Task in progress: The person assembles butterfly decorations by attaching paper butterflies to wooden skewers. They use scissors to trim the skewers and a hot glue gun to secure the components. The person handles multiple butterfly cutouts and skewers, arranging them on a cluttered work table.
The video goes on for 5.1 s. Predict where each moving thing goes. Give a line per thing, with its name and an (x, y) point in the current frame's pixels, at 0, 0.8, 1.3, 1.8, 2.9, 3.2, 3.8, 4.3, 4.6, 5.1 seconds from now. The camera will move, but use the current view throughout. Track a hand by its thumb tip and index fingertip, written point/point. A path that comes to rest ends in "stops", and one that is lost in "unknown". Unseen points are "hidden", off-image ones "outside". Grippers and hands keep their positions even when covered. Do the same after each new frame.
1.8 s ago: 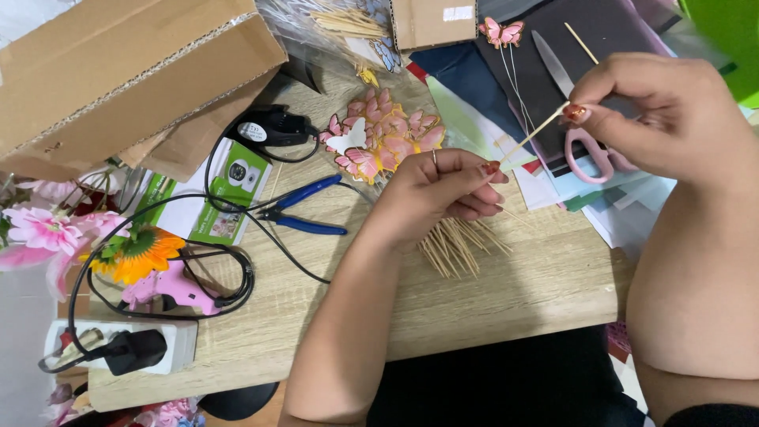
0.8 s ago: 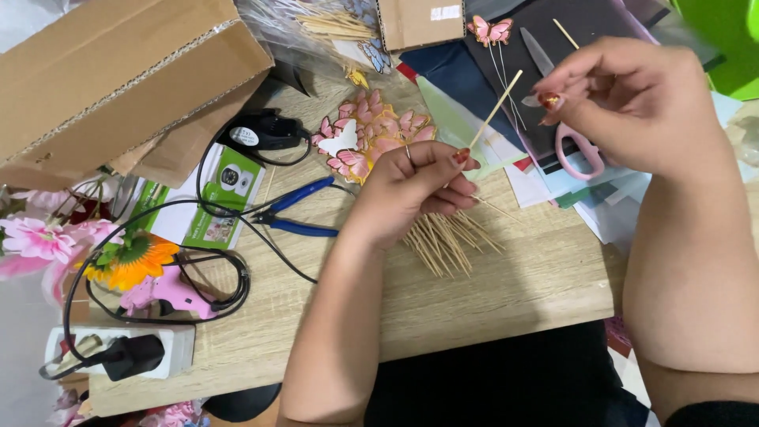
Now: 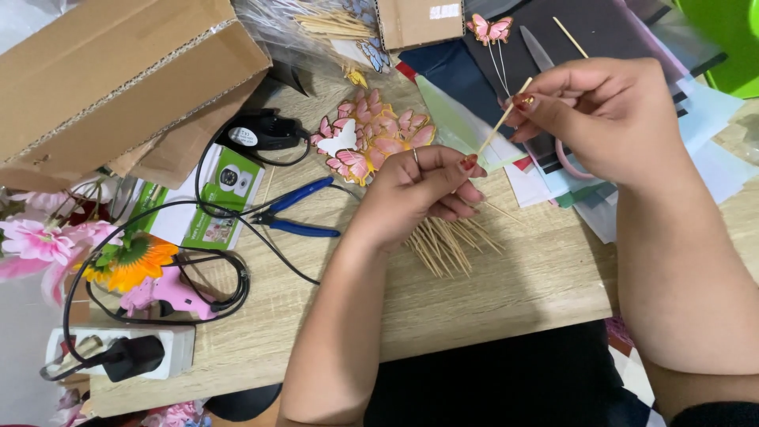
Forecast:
wooden skewer: (499, 123) (488, 115) (531, 133) outside outside outside outside outside (633, 70) (572, 44)
scrap of clear tape: (508, 104) (538, 94) (600, 116) hidden hidden hidden hidden hidden hidden hidden
left hand: (467, 168)/(475, 177) (459, 169)/(467, 174) (498, 177)/(508, 182) outside outside outside outside (708, 175)/(707, 178) (553, 172)/(550, 180) (509, 166)/(511, 166)
right hand: (523, 101)/(518, 101) (546, 86)/(552, 85) (617, 120)/(608, 115) outside outside outside outside (726, 149)/(724, 150) (645, 87)/(623, 81) (588, 59)/(592, 41)

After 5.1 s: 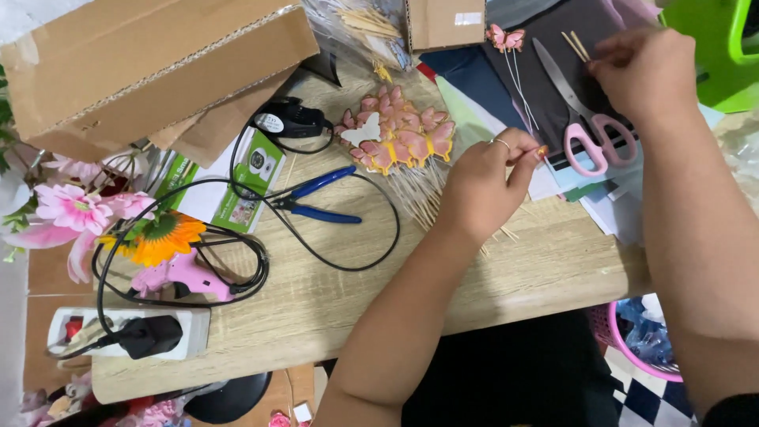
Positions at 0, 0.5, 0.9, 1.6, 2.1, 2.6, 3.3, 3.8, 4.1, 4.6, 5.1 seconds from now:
wooden skewer: (580, 53) (591, 67) stops
large pink and yellow paper butterfly on wire: (417, 145) hidden hidden hidden (440, 129) (446, 132) hidden hidden hidden hidden hidden
wooden skewer: hidden hidden hidden (535, 195) (522, 200) (510, 204) (511, 209) (503, 222) (506, 217) (511, 208) (510, 209)
left hand: (535, 154)/(534, 155) (459, 103)/(448, 88) (479, 163)/(475, 138) (456, 138)/(455, 121) (446, 146)/(447, 122) (447, 141)/(448, 121) (444, 118)/(442, 117) (453, 128)/(446, 120) stops
right hand: (594, 68)/(598, 51) (510, 165)/(505, 169) (499, 189)/(503, 181) (481, 180)/(481, 178) (463, 180)/(462, 162) (473, 184)/(479, 176) (456, 152)/(466, 167) (447, 191)/(465, 174) (460, 183)/(466, 169) (471, 179)/(468, 169) (460, 176)/(463, 171)

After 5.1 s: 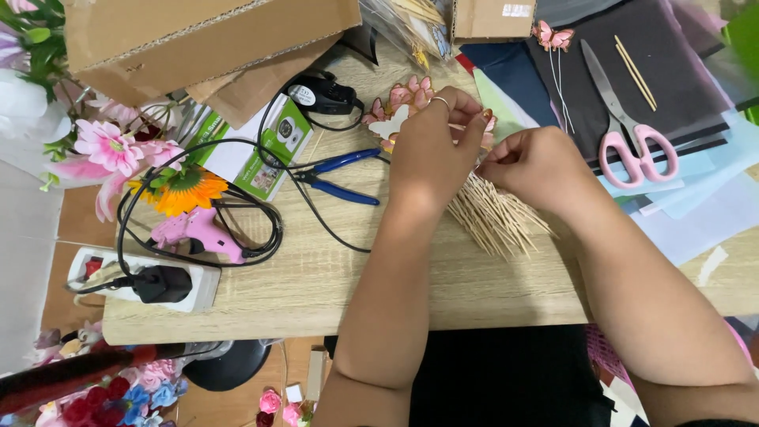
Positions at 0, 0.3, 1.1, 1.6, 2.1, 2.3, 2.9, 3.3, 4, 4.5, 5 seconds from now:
large pink and yellow paper butterfly on wire: hidden hidden (488, 133) (488, 139) (491, 146) (506, 171) (564, 38) (589, 37) (600, 40) (613, 40) (605, 38)
wooden skewer: (530, 215) (533, 217) (536, 222) (537, 231) (588, 225) (636, 250) (538, 169) (534, 178) (528, 176) (524, 174) (522, 167)
left hand: (483, 124)/(479, 118) (484, 125)/(479, 120) (486, 129)/(483, 123) (473, 158)/(485, 164) (469, 146)/(487, 130) (471, 138)/(485, 132) (554, 150)/(541, 114) (541, 149)/(544, 121) (547, 148)/(546, 134) (546, 143)/(541, 130) (539, 141)/(537, 128)
right hand: (483, 175)/(487, 171) (485, 169)/(485, 163) (497, 174)/(498, 175) (512, 184)/(504, 184) (522, 174)/(509, 163) (562, 204)/(540, 197) (541, 110)/(579, 93) (568, 82)/(567, 78) (571, 85)/(557, 79) (568, 97)/(554, 87) (551, 108)/(550, 85)

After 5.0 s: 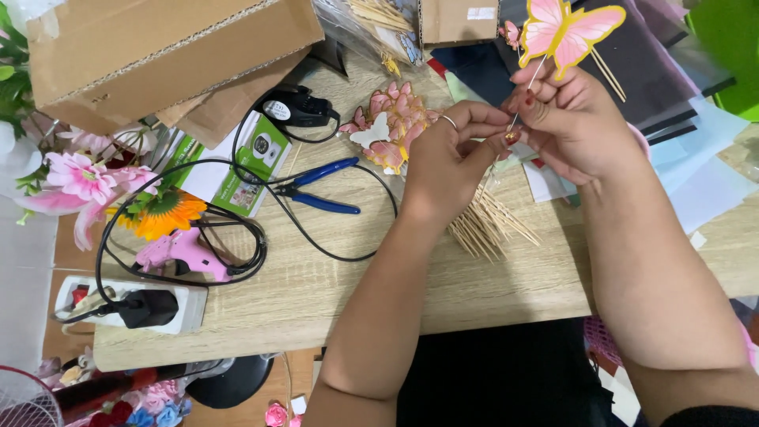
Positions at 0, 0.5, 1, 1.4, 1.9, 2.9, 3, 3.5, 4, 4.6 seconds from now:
large pink and yellow paper butterfly on wire: (563, 32) (556, 29) outside outside outside outside outside outside outside (538, 1)
wooden skewer: (496, 164) (499, 170) (507, 138) (517, 122) (497, 119) (503, 102) (501, 105) (503, 102) (507, 102) (512, 98)
left hand: (508, 137)/(505, 124) (508, 140)/(509, 125) (512, 146)/(508, 128) (520, 157)/(515, 132) (504, 143)/(494, 125) (478, 131)/(480, 95) (484, 133)/(496, 108) (497, 130)/(501, 127) (504, 136)/(504, 111) (511, 138)/(504, 120)
right hand: (519, 104)/(517, 81) (525, 96)/(523, 98) (528, 91)/(515, 82) (533, 84)/(521, 80) (502, 107)/(506, 110) (517, 102)/(517, 111) (513, 108)/(512, 114) (520, 110)/(521, 116) (515, 108)/(524, 116) (519, 106)/(529, 111)

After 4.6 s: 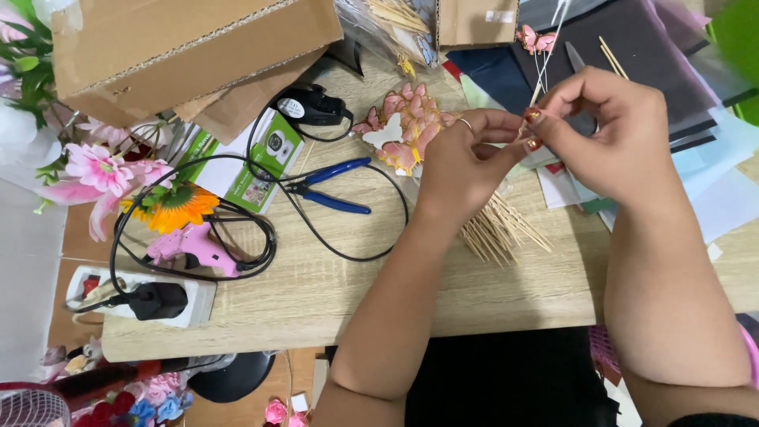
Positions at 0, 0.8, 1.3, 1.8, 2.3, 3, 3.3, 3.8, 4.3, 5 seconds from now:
large pink and yellow paper butterfly on wire: (562, 8) (555, 11) (531, 12) (560, 20) (569, 17) (568, 16) (580, 24) (576, 19) (553, 18) (566, 23)
wooden skewer: (531, 104) (532, 113) (516, 107) (513, 110) (502, 106) (511, 109) (523, 116) (518, 108) (513, 104) (523, 112)
left hand: (528, 145)/(522, 127) (533, 151)/(531, 142) (513, 129)/(513, 130) (512, 127)/(517, 125) (492, 125)/(492, 115) (508, 124)/(508, 115) (526, 135)/(522, 104) (506, 125)/(515, 124) (506, 119)/(511, 118) (515, 130)/(520, 126)
right hand: (538, 113)/(548, 118) (542, 122)/(558, 134) (533, 115)/(547, 127) (535, 110)/(546, 83) (528, 114)/(531, 113) (524, 109)/(542, 103) (529, 114)/(572, 119) (523, 116)/(556, 121) (527, 105)/(552, 124) (551, 100)/(553, 51)

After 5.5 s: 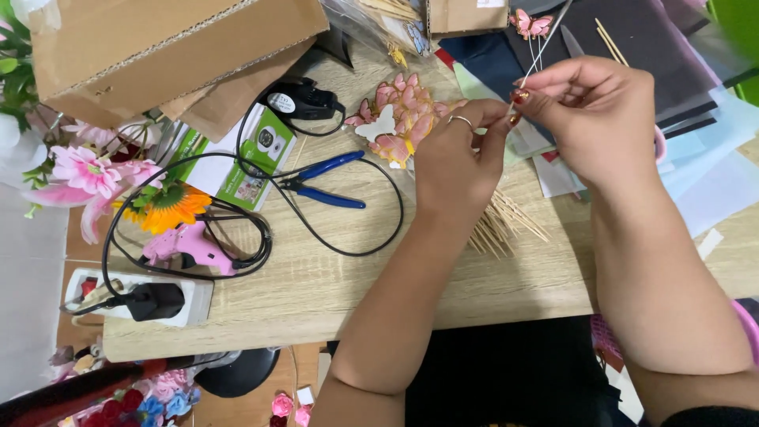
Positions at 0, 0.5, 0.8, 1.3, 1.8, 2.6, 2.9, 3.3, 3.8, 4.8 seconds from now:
large pink and yellow paper butterfly on wire: (569, 5) (588, 10) (580, 8) (524, 9) outside outside outside outside outside outside
wooden skewer: (511, 108) (504, 100) (480, 88) (489, 90) (493, 96) outside outside outside (717, 112) (515, 119)
left hand: (501, 121)/(508, 115) (488, 114)/(496, 110) (479, 106)/(477, 92) (495, 99)/(499, 103) (499, 107)/(492, 108) outside outside outside (732, 128)/(720, 119) (520, 137)/(513, 117)
right hand: (514, 94)/(524, 87) (522, 88)/(520, 81) (534, 82)/(520, 77) (537, 80)/(534, 85) (521, 103)/(516, 78) outside outside outside (726, 86)/(721, 73) (532, 91)/(528, 75)

